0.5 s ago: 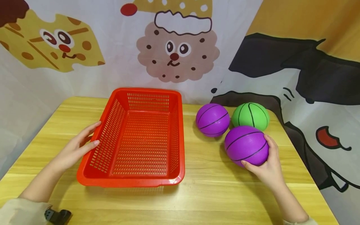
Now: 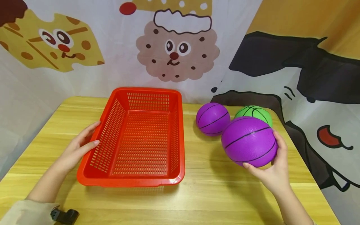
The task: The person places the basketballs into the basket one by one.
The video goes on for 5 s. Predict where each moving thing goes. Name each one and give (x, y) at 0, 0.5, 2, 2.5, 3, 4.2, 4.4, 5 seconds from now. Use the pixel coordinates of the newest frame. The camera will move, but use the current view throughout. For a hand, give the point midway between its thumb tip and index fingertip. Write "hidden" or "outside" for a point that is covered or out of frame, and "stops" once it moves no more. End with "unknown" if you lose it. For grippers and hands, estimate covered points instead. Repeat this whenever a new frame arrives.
purple basketball: (249, 142) (241, 132) (158, 100) (146, 104) (134, 115) (138, 114) stops
right hand: (261, 150) (253, 141) (168, 96) (151, 97) (144, 109) stops

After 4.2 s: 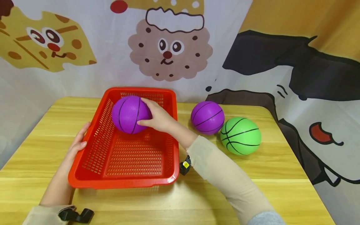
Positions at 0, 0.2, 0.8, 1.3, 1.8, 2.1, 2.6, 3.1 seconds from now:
purple basketball: (132, 114) (132, 115) (132, 115) (133, 115) (137, 116) (146, 116) (145, 112) (145, 112)

